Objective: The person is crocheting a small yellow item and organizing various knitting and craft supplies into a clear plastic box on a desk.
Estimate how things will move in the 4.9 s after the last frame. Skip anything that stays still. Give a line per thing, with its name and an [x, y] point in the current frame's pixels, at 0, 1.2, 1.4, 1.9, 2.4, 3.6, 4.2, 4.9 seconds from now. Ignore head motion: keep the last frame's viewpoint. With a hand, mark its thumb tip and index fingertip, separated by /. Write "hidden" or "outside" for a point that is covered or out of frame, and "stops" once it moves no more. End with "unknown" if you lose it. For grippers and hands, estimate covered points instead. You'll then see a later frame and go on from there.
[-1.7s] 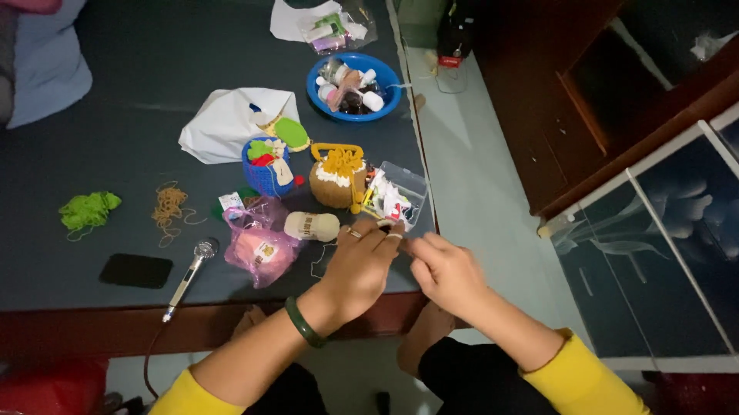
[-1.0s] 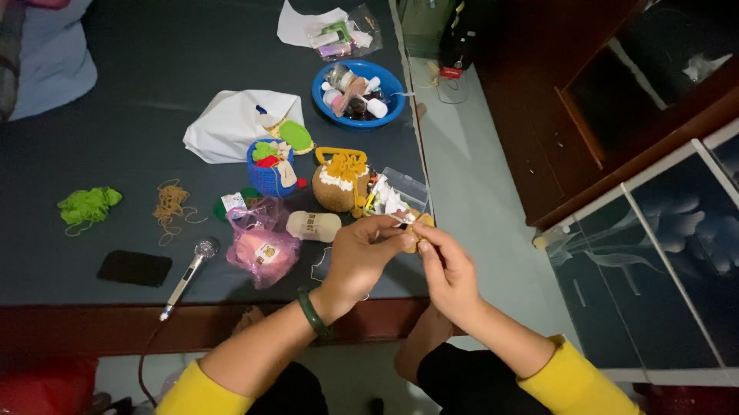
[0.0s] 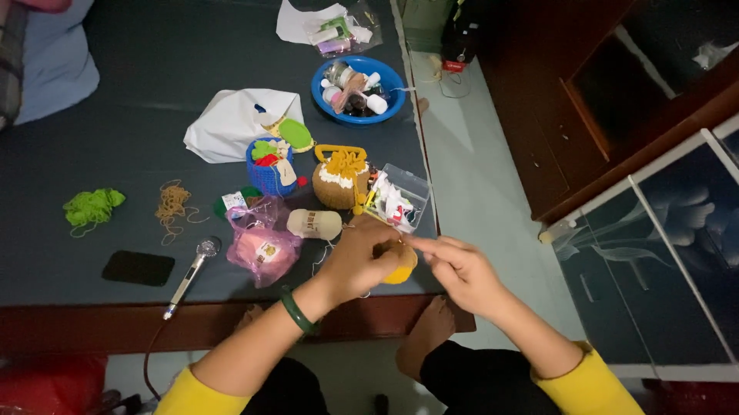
small yellow and tan crochet piece: [400, 265] [393, 267] [394, 275] [393, 276] [388, 286] [382, 292] [405, 282] [396, 279]
yellow-handled crochet hook: hidden [430, 253] [435, 259] [437, 265] [436, 269] [442, 273] [415, 265] hidden
left hand: [403, 253]/[402, 248] [398, 257]/[395, 257] [402, 265]/[409, 258] [400, 278]/[402, 274] [392, 285]/[393, 283] [388, 289]/[410, 274] [405, 281]/[414, 261] [399, 273]/[401, 273]
right hand: [432, 255]/[410, 239] [426, 258]/[427, 238] [431, 263]/[433, 244] [437, 270]/[441, 251] [439, 272]/[441, 253] [438, 276]/[435, 253] [436, 267]/[410, 259] [442, 274]/[418, 269]

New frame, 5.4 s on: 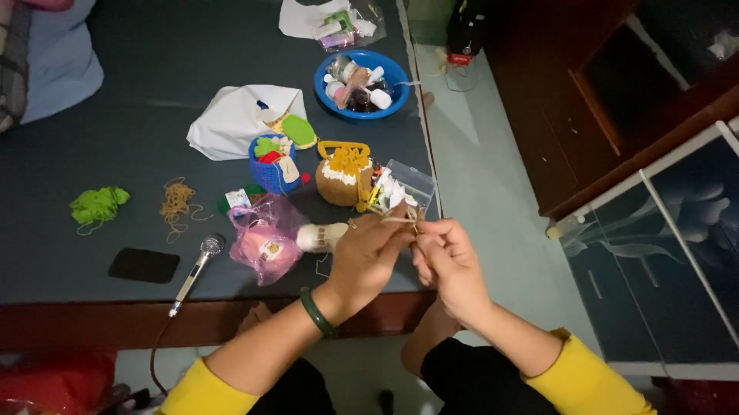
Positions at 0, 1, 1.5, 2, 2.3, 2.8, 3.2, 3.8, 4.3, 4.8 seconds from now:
small yellow and tan crochet piece: [416, 228] [410, 255] [402, 252] [394, 285] [388, 291] [385, 292] [402, 287] [400, 274] [407, 251] [414, 228]
yellow-handled crochet hook: hidden [423, 245] [422, 237] [442, 260] [444, 267] [446, 268] hidden hidden hidden [420, 236]
cream yarn skein: [321, 237] [320, 246] [314, 264] [323, 258] [323, 258] [323, 258] [323, 258] [323, 258] [323, 258] [316, 267]
left hand: [402, 228]/[410, 213] [411, 250]/[415, 245] [406, 243]/[409, 215] [406, 284]/[420, 254] [398, 287]/[409, 279] [388, 287]/[402, 282] [404, 285]/[408, 278] [400, 275]/[407, 268] [407, 244]/[413, 234] [409, 238]/[404, 208]
right hand: [426, 236]/[422, 226] [437, 254]/[418, 238] [427, 242]/[419, 230] [439, 259]/[439, 252] [444, 269]/[447, 257] [448, 272]/[447, 251] [443, 269]/[416, 263] [446, 273]/[419, 268] [429, 256]/[413, 248] [424, 241]/[414, 224]

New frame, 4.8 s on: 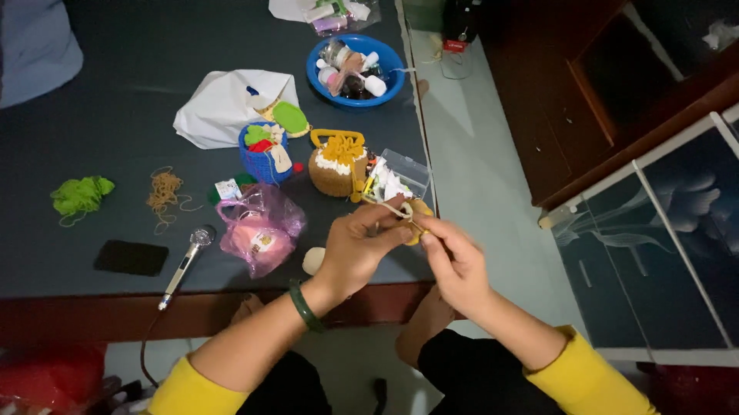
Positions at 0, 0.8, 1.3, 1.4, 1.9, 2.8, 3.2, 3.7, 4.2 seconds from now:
small yellow and tan crochet piece: [417, 221] [413, 255] [413, 228] [409, 247] [399, 267] [396, 292] [402, 286] [402, 280] [404, 225]
yellow-handled crochet hook: [423, 229] [423, 239] [435, 246] [437, 247] [450, 254] [456, 273] [432, 265] hidden hidden
left hand: [412, 231]/[406, 200] [407, 245]/[411, 237] [412, 226]/[415, 212] [407, 232]/[410, 223] [421, 273]/[411, 249] [410, 283]/[408, 276] [413, 282]/[407, 266] [405, 277]/[393, 274] [414, 250]/[408, 247]
right hand: [427, 234]/[417, 217] [443, 246]/[419, 229] [431, 232]/[421, 217] [430, 236]/[419, 223] [452, 255]/[451, 224] [448, 274]/[428, 251] [447, 265]/[423, 259] [452, 273]/[425, 270] [438, 254]/[421, 237]

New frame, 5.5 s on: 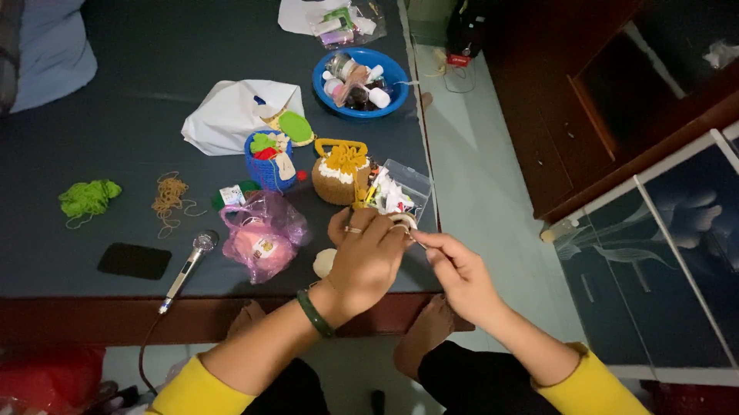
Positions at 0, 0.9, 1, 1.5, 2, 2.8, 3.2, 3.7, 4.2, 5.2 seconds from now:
small yellow and tan crochet piece: [402, 222] [388, 255] [388, 260] [384, 273] [381, 273] [398, 273] [406, 282] [446, 297] [487, 291] [462, 298]
yellow-handled crochet hook: [419, 243] [427, 248] [428, 250] [429, 261] [431, 265] [428, 265] [434, 271] hidden hidden hidden
cream yarn skein: [324, 263] [324, 263] [324, 263] [324, 263] [324, 263] [324, 263] [324, 263] [324, 263] [350, 264] [328, 256]
left hand: [406, 234]/[403, 229] [403, 249]/[395, 233] [404, 257]/[397, 242] [393, 280]/[393, 267] [391, 281]/[390, 271] [411, 269]/[408, 256] [410, 263]/[412, 255] [399, 259]/[401, 257] [364, 223]/[368, 228] [423, 283]/[423, 274]
right hand: [434, 251]/[414, 235] [428, 253]/[421, 231] [430, 255]/[424, 234] [431, 266]/[429, 245] [433, 266]/[431, 243] [410, 277]/[411, 243] [411, 286]/[420, 279] [458, 296]/[453, 294] [473, 272]/[469, 282] [446, 283]/[442, 283]

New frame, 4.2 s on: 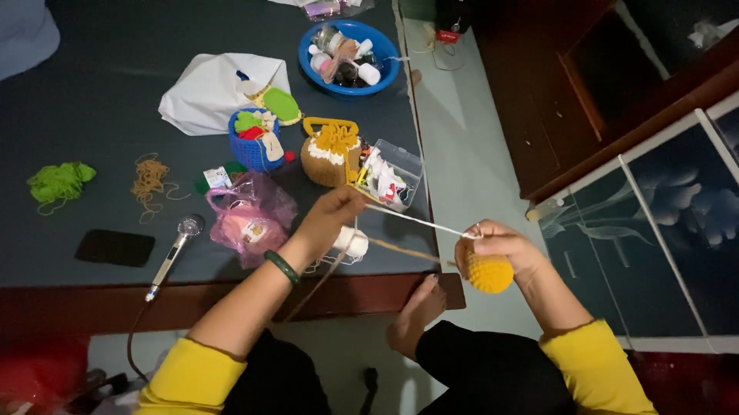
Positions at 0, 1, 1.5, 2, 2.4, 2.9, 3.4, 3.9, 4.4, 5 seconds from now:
small yellow and tan crochet piece: [485, 266] [461, 274] [449, 273] [448, 276] [445, 273] [431, 282] [429, 280] [426, 274] [436, 272] [436, 273]
yellow-handled crochet hook: hidden hidden hidden hidden hidden [428, 248] [421, 245] [417, 235] [426, 230] [425, 231]
cream yarn skein: [350, 242] [335, 235] stops
left hand: [361, 201]/[365, 206] [425, 260]/[424, 250] [406, 251]/[402, 259] [401, 251]/[397, 259] [404, 247]/[407, 244] [406, 253]/[402, 255] [402, 245]/[399, 248] [400, 229]/[409, 233] [400, 240]/[408, 238] [394, 239]/[404, 242]
right hand: [471, 249]/[467, 258] [446, 259]/[441, 259] [433, 256]/[429, 258] [431, 254]/[431, 257] [431, 251]/[432, 254] [420, 256]/[418, 265] [417, 252]/[413, 262] [415, 243]/[417, 254] [427, 242]/[432, 249] [426, 243]/[436, 253]

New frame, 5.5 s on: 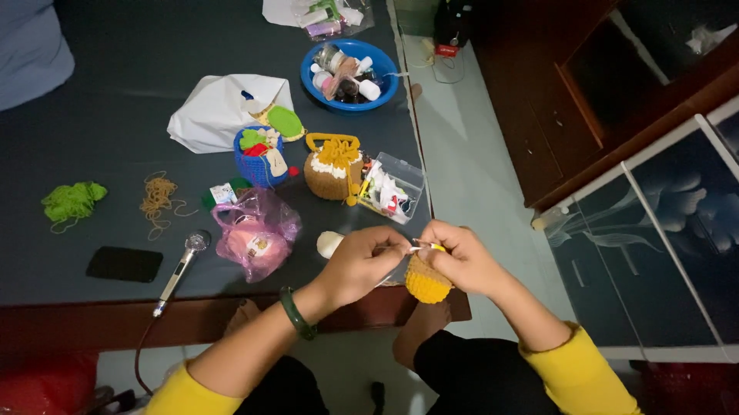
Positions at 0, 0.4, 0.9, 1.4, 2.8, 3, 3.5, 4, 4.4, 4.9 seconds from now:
small yellow and tan crochet piece: [427, 279] [421, 275] [418, 268] [417, 276] [411, 258] [385, 247] [429, 205] [381, 235] [375, 245] [373, 253]
yellow-handled crochet hook: [435, 247] [434, 246] [435, 248] [435, 246] [430, 239] [431, 264] [460, 226] [396, 215] [396, 240] [396, 266]
cream yarn skein: [330, 244] [330, 244] [330, 244] [330, 244] [330, 244] [330, 244] [337, 244] [309, 223] [309, 238] [309, 238]
left hand: [399, 252]/[408, 254] [397, 246]/[403, 241] [409, 248]/[409, 242] [411, 259]/[411, 228] [391, 290]/[392, 239] [416, 298]/[415, 273] [276, 218]/[285, 214] [284, 150]/[289, 159] [250, 181]/[257, 189] [243, 236]/[238, 232]
right hand: [422, 251]/[423, 255] [418, 247]/[414, 248] [421, 242]/[414, 245] [420, 246]/[423, 241] [420, 248]/[422, 250] [404, 236]/[403, 238] [444, 197]/[442, 204] [385, 214]/[389, 227] [379, 245]/[372, 238] [376, 282]/[371, 266]

